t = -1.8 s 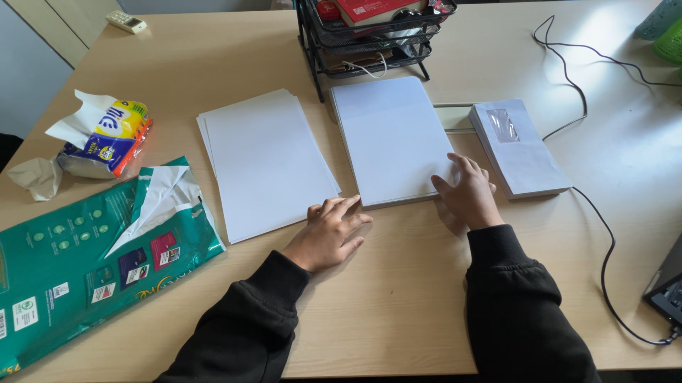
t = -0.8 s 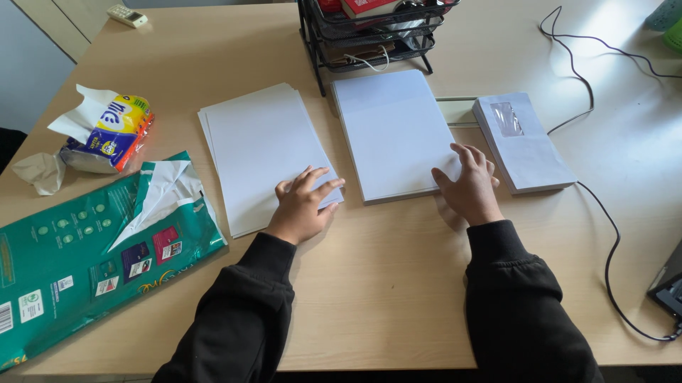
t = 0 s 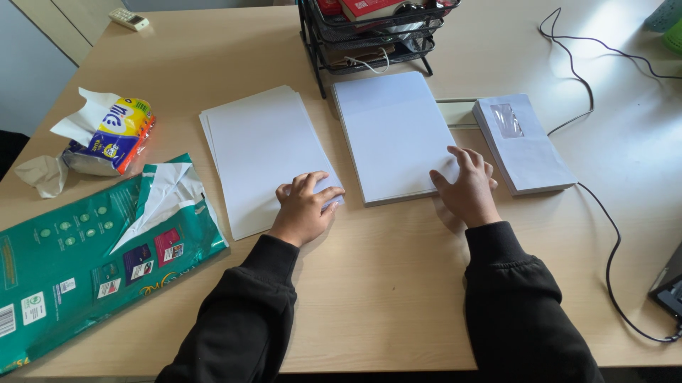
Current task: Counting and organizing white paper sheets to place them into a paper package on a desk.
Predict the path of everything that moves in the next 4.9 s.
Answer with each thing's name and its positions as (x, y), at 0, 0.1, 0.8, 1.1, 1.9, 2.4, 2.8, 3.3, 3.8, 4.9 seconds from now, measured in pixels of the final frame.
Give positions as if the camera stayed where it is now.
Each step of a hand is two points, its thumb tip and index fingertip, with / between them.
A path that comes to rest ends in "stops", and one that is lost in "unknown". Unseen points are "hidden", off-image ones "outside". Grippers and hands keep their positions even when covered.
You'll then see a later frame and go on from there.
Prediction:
white paper sheet: (270, 161) (271, 160) (268, 156) (270, 164) (337, 150) (388, 154) (401, 143) (400, 141) stops
left hand: (334, 207)/(341, 195) (335, 208)/(341, 196) (331, 187)/(334, 179) (322, 188)/(325, 177) (360, 221)/(370, 200) (349, 216)/(346, 198) (364, 233)/(364, 210) (365, 235)/(367, 208) (365, 236)/(367, 207) (336, 204)/(334, 182)
right hand: (432, 178)/(449, 149) (432, 177)/(449, 149) (430, 173)/(439, 145) (417, 180)/(421, 154) (389, 197)/(385, 173) (441, 174)/(452, 159) (445, 178)/(463, 159) (445, 175)/(463, 160) (432, 175)/(453, 153) (427, 176)/(449, 148)

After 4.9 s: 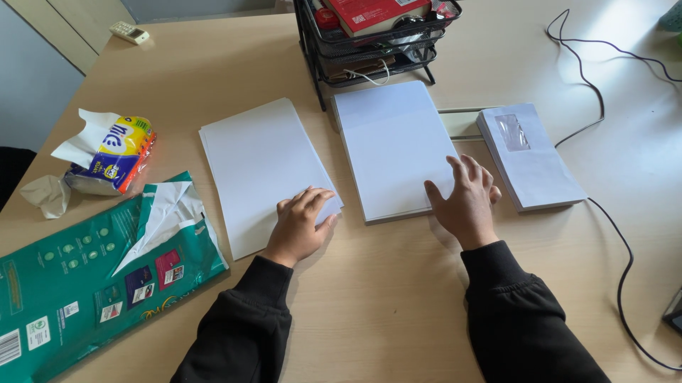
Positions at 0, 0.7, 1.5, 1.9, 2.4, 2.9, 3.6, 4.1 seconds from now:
white paper sheet: (267, 174) (290, 197) (360, 174) (389, 160) (407, 146) (403, 146) (397, 153) (395, 151)
left hand: (335, 218)/(332, 196) (350, 230)/(348, 215) (371, 256)/(365, 219) (362, 244)/(358, 215) (362, 251)/(360, 225) (362, 251)/(362, 226) (362, 250)/(362, 225) (364, 248)/(364, 215)
right hand: (427, 188)/(450, 158) (388, 231)/(370, 191) (417, 190)/(420, 175) (448, 175)/(453, 162) (455, 184)/(467, 162) (453, 184)/(468, 160) (452, 191)/(469, 162) (448, 189)/(469, 173)

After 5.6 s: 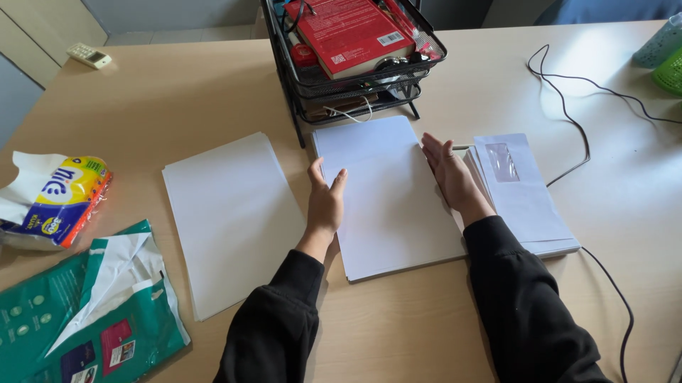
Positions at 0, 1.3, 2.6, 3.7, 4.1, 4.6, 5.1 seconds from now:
white paper sheet: (385, 197) (389, 205) (380, 230) (385, 227) stops
left hand: (343, 169)/(322, 157) (340, 211)/(329, 196) (384, 301)/(355, 241) (374, 283)/(347, 235) (323, 267)/(321, 243) (312, 260)/(318, 247) (310, 255)/(316, 246)
right hand: (452, 141)/(424, 137) (486, 178)/(441, 165) (434, 241)/(429, 202) (428, 235)/(426, 206) (425, 240)/(426, 210) (406, 257)/(404, 232) (407, 259)/(403, 233)

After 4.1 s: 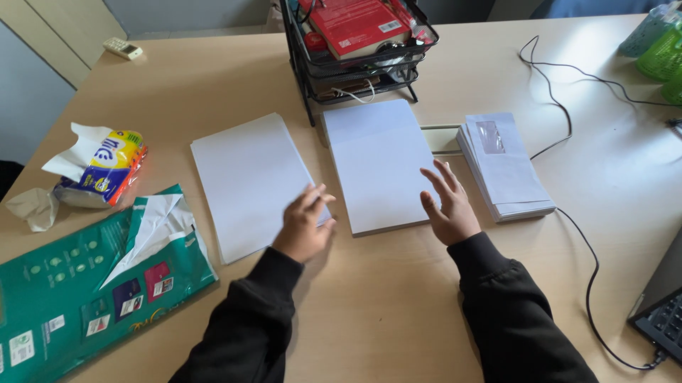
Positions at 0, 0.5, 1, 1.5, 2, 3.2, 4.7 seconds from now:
white paper sheet: (257, 186) (257, 186) (257, 185) (250, 184) (317, 198) (388, 179) (387, 170)
left hand: (334, 222)/(332, 200) (323, 219)/(329, 208) (322, 214)/(327, 207) (310, 200)/(310, 189) (375, 247)/(379, 234) (369, 240)/(352, 209) (367, 243)/(355, 215)
right hand: (422, 193)/(423, 171) (406, 208)/(404, 189) (406, 210)/(403, 189) (403, 216)/(400, 192) (397, 246)/(381, 202) (447, 191)/(451, 178) (439, 193)/(456, 174)

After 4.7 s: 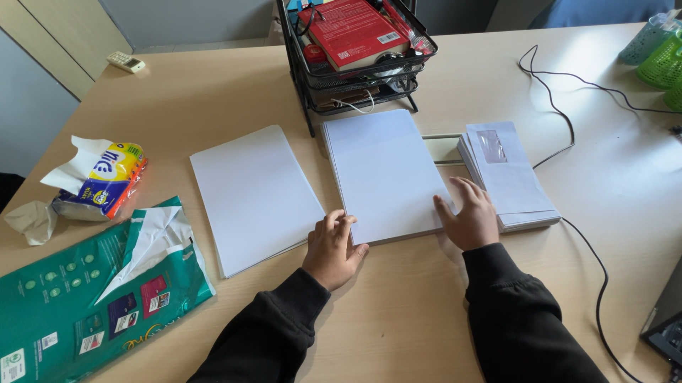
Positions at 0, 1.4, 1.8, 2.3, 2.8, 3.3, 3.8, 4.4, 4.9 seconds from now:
white paper sheet: (256, 199) (256, 199) (256, 199) (256, 199) (256, 199) (256, 195) (253, 194) (317, 221) (360, 196)
left hand: (366, 249)/(353, 221) (319, 229)/(326, 207) (321, 232)/(327, 218) (324, 227)/(325, 216) (326, 228)/(327, 217) (323, 224)/(325, 213) (308, 204)/(308, 191) (378, 262)/(385, 245) (364, 258)/(372, 229)
right hand: (438, 198)/(455, 178) (426, 205)/(441, 177) (426, 205)/(439, 178) (425, 205)/(439, 179) (427, 206)/(439, 179) (427, 205)/(439, 179) (427, 205)/(439, 176) (401, 259)/(371, 224) (446, 195)/(417, 197)

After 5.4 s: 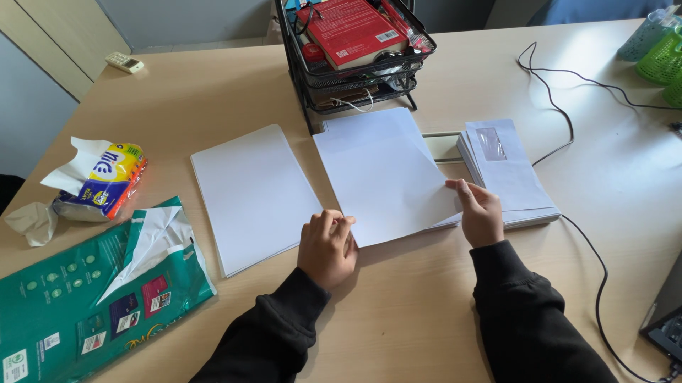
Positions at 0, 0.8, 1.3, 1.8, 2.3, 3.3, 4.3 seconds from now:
left hand: (349, 240)/(352, 222) (368, 253)/(351, 219) (367, 250)/(352, 219) stops
right hand: (459, 183)/(447, 185) (442, 196)/(453, 187) (423, 209)/(436, 175) (422, 244)/(426, 178) (419, 232)/(433, 177) (417, 229)/(430, 179) (420, 219)/(433, 176)

